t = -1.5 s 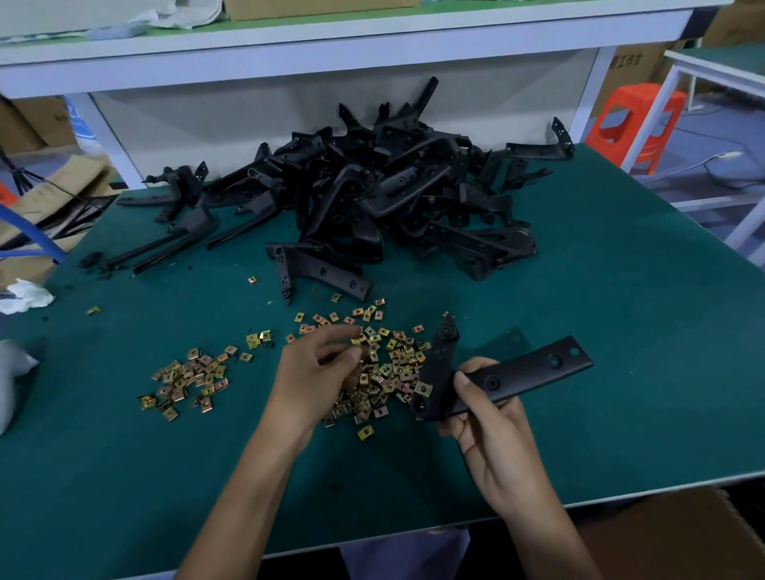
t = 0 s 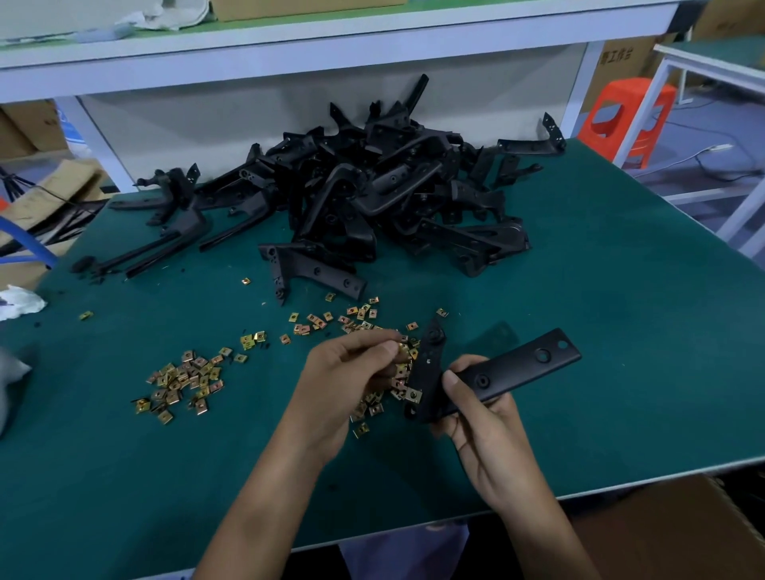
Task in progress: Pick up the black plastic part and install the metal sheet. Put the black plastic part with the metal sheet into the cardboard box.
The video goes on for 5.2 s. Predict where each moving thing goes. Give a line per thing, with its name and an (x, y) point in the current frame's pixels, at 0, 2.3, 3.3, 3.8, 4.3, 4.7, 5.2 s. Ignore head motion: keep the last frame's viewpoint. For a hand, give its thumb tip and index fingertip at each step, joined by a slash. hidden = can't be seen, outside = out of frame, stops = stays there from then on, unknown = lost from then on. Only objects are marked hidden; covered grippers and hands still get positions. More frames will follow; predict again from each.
black plastic bracket: (308, 267) (308, 267) (348, 261) (518, 383) (505, 380) (494, 380) (486, 379)
left hand: (390, 348)/(401, 340) (398, 388)/(402, 375) (281, 333)/(263, 315) (405, 383)/(426, 371) (352, 302)/(352, 305) (349, 322)/(357, 319) (341, 327)/(346, 326)
right hand: (443, 377)/(449, 375) (646, 375)/(645, 369) (377, 255)/(374, 256) (451, 366)/(450, 384) (457, 358)/(448, 383) (442, 361)/(418, 344) (430, 364)/(410, 350)

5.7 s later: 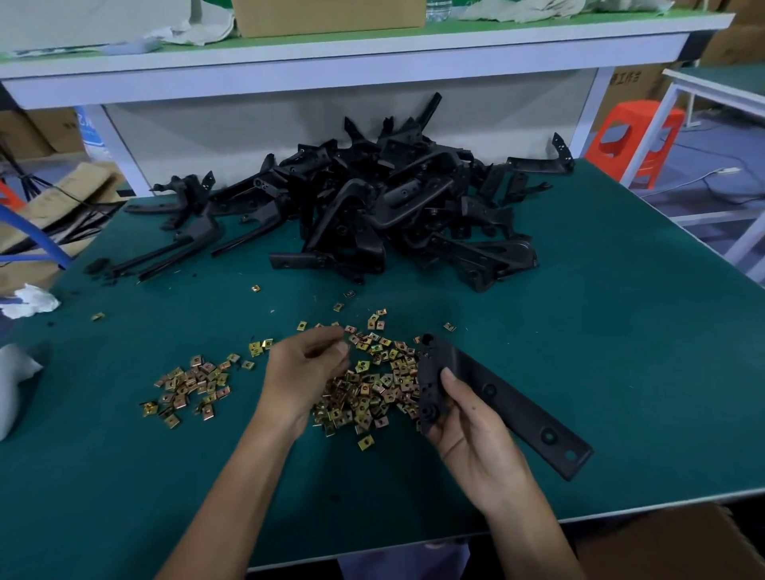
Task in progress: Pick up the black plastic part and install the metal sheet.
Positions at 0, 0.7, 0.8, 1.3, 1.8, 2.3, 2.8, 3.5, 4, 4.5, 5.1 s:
black plastic bracket: (490, 393) (485, 384) (484, 384) (476, 385) (470, 385) (475, 380) stops
left hand: (344, 346)/(345, 333) (405, 384)/(408, 375) (406, 386)/(408, 376) (407, 391)/(405, 381) (414, 381)/(401, 359) (474, 429)/(431, 346) (365, 348)/(366, 331) (355, 335)/(364, 330) (397, 350)/(403, 346) (403, 353)/(409, 349) (419, 372)/(410, 339)
right hand: (437, 376)/(418, 361) (435, 367)/(408, 359) (435, 368)/(408, 360) (424, 372)/(402, 359) (414, 371)/(397, 353) (425, 369)/(409, 353) (428, 365)/(411, 346) (429, 367)/(412, 349) (431, 362)/(405, 348) (436, 362)/(407, 347) (432, 357)/(401, 344)

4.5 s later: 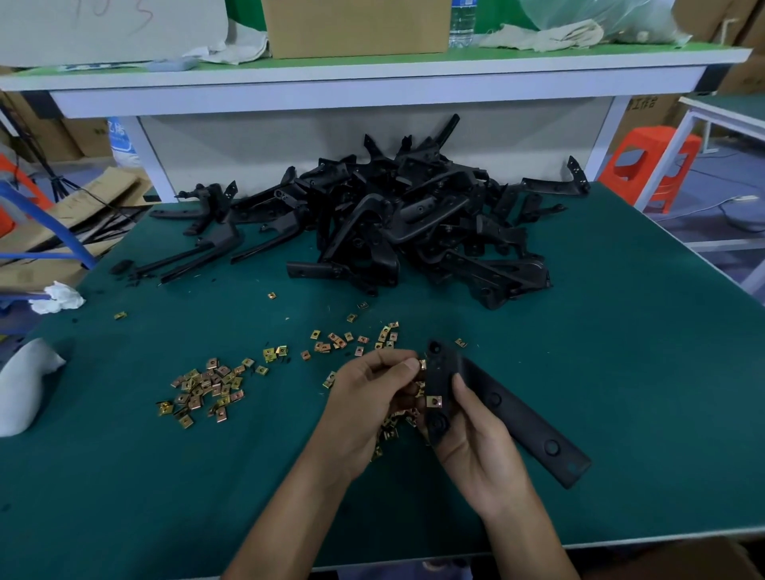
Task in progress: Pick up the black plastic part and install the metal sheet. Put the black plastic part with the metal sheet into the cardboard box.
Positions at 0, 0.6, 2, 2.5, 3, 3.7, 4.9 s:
black plastic bracket: (496, 269) (496, 269) (496, 269) (496, 269) (489, 268) (601, 355) (553, 391)
left hand: (415, 366)/(422, 362) (431, 385)/(423, 352) unknown

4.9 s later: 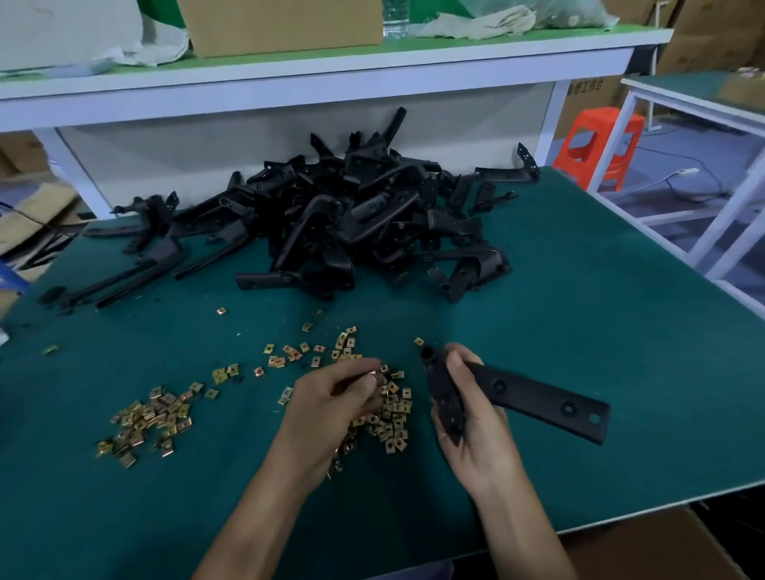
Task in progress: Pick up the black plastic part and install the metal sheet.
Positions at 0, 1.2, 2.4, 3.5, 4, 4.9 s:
black plastic bracket: (502, 387) (477, 389) (505, 400) (476, 394) stops
small brass metal clip: (377, 374) (404, 408) (450, 391) (417, 423) (421, 418) (413, 416)
left hand: (370, 378)/(379, 362) (401, 415)/(407, 406) (413, 338)/(408, 339) (390, 391)/(385, 382) stops
right hand: (446, 359)/(444, 352) (416, 386)/(408, 356) (454, 366)/(438, 351) (413, 381)/(408, 361) (422, 380)/(419, 360) (413, 382)/(410, 358)

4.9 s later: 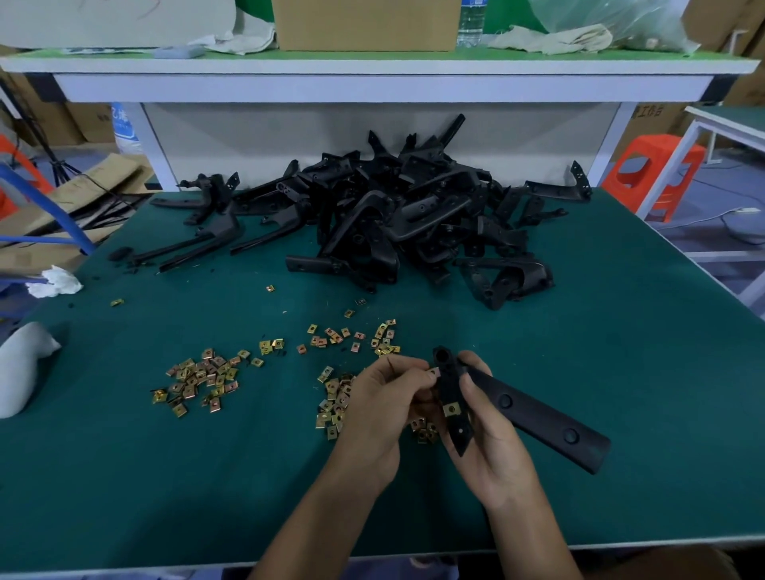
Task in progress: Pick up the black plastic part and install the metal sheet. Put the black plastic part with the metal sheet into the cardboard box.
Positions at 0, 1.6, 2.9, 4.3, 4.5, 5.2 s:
black plastic bracket: (509, 283) (509, 283) hidden (490, 330) (506, 342) (483, 361)

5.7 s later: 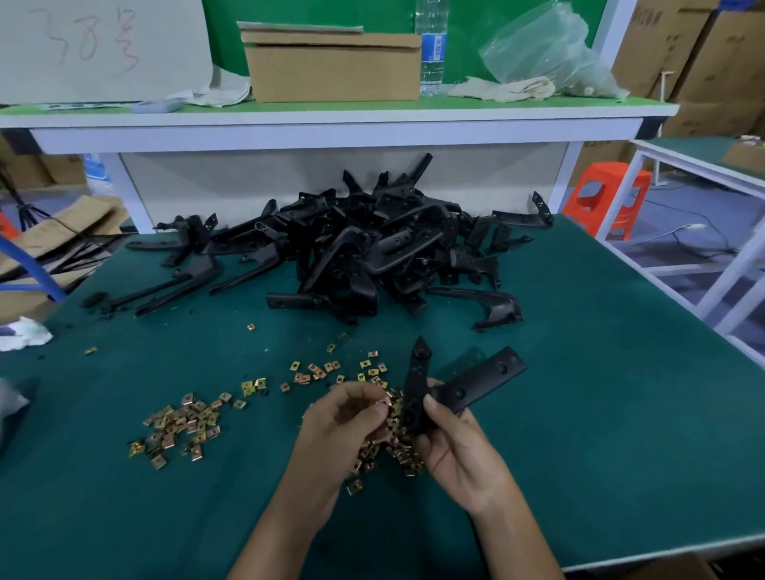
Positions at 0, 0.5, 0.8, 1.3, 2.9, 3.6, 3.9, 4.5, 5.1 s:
black plastic bracket: (458, 390) (449, 392) (441, 391) (456, 387) (444, 394) (451, 394) hidden hidden hidden
small brass metal clip: (388, 401) (398, 408) (397, 416) (402, 402) (391, 423) hidden hidden hidden hidden
left hand: (384, 407)/(390, 399) (392, 411)/(398, 402) (396, 417)/(389, 405) (353, 385)/(363, 383) (390, 386)/(392, 387) (399, 398)/(409, 372) unknown
right hand: (415, 399)/(413, 385) (415, 403)/(411, 381) (398, 411)/(400, 388) (416, 400)/(421, 382) (405, 406)/(407, 396) (410, 396)/(410, 390) unknown

